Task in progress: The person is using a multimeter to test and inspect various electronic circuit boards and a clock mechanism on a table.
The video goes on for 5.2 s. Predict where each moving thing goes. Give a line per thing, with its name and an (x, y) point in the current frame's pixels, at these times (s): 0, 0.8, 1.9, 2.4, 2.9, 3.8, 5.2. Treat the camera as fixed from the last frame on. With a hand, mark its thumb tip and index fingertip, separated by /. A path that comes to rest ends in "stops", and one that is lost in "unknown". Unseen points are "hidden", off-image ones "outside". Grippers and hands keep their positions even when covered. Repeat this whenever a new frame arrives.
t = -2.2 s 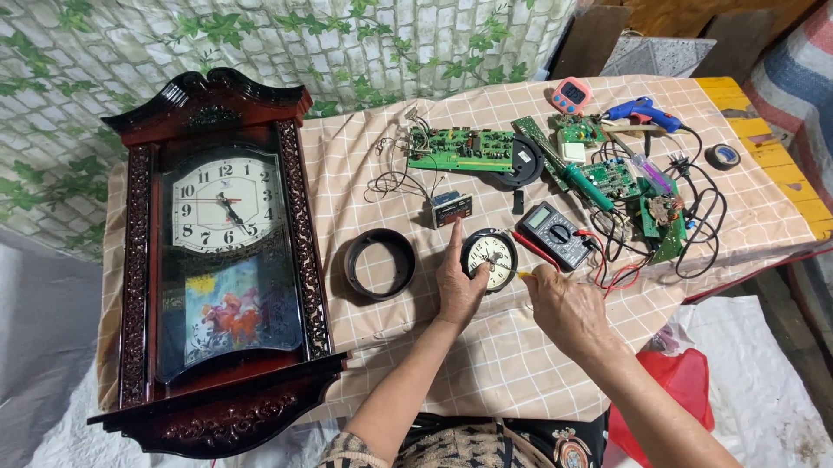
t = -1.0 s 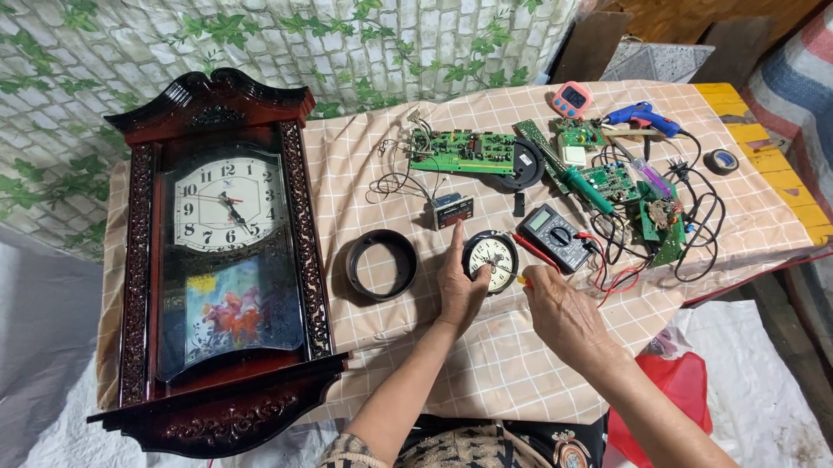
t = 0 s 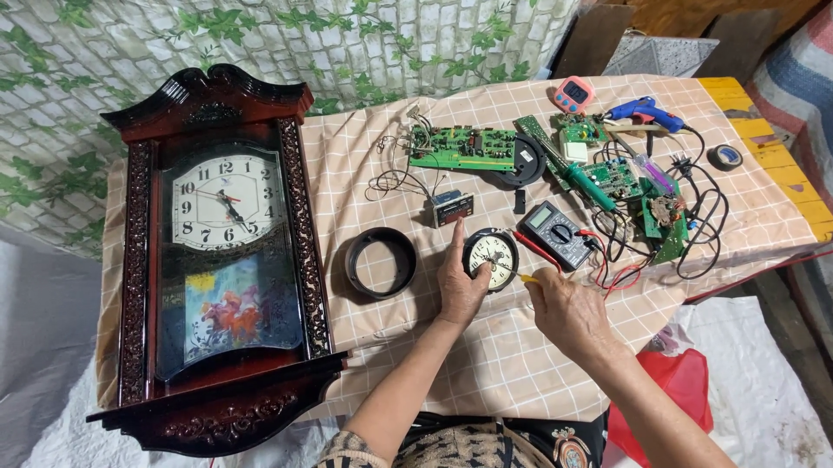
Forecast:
small round black clock with cream dial: (491, 260) (491, 264) (485, 263) (486, 255) (483, 249) stops
yellow and red screwdriver: (527, 278) (540, 277) hidden (521, 255) (519, 256) (518, 256) (522, 261)
left hand: (486, 262)/(457, 214) (477, 264)/(461, 226) (468, 259)/(457, 232) (472, 249)/(464, 223) (466, 245)/(459, 216) (501, 273)/(457, 221) (489, 270)/(461, 224)
right hand: (531, 289)/(538, 285) (548, 288)/(550, 282) (522, 263)/(526, 258) (519, 262)/(521, 250) (515, 266)/(514, 253) (520, 282)/(518, 266) (560, 231)/(559, 219)

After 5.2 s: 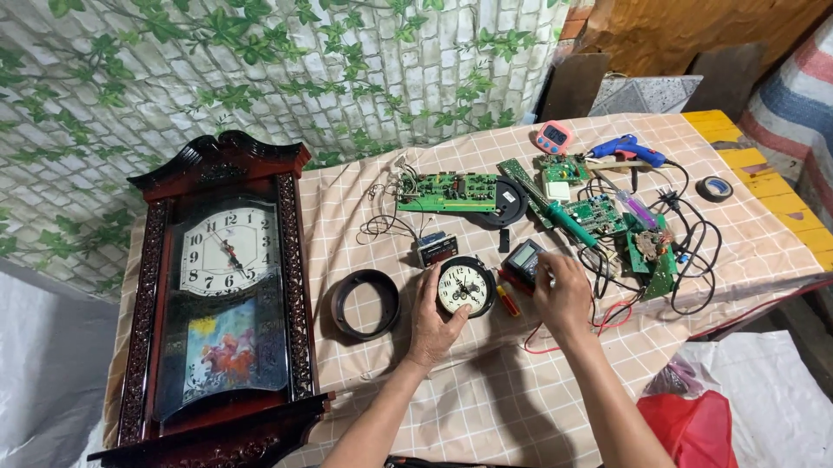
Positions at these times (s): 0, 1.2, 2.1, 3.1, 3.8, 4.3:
left hand: (467, 310)/(438, 265) (461, 300)/(438, 263) (456, 297)/(436, 262) (405, 304)/(402, 299) (439, 292)/(434, 263) (440, 294)/(434, 266)
right hand: (539, 269)/(537, 258) (531, 217)/(538, 208) (531, 216)/(541, 205) (413, 280)/(404, 270) (492, 283)/(492, 264) (520, 290)/(516, 278)

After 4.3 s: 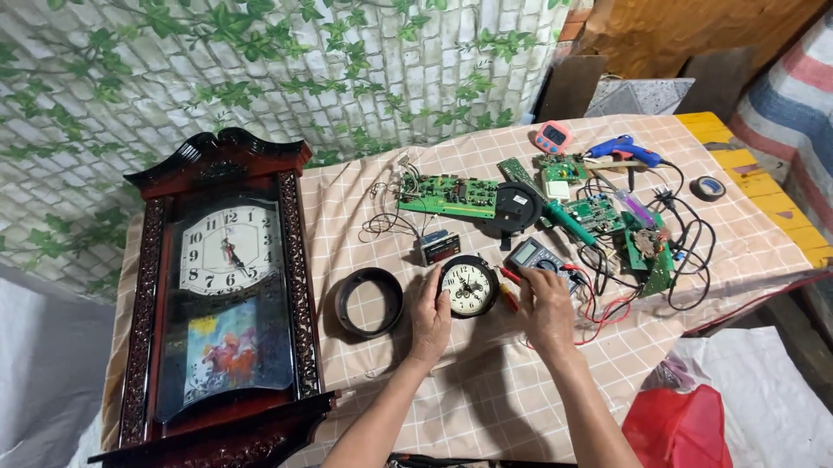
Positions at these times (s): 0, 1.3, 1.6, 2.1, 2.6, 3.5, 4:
small black and blue electronic module: (439, 246) (436, 247) (443, 232) (406, 225) (424, 234) (444, 239) (443, 241)
left hand: (445, 289)/(439, 261) (424, 242)/(427, 242) (429, 233)/(430, 227) (393, 230)/(397, 227) (401, 233)/(407, 229) (435, 244)/(439, 237) (434, 250)/(436, 231)
right hand: (522, 285)/(518, 273) (494, 262)/(488, 254) (499, 260)/(494, 252) (480, 235)/(479, 226) (437, 215)/(430, 204) (564, 214)/(559, 207) (600, 256)/(601, 249)

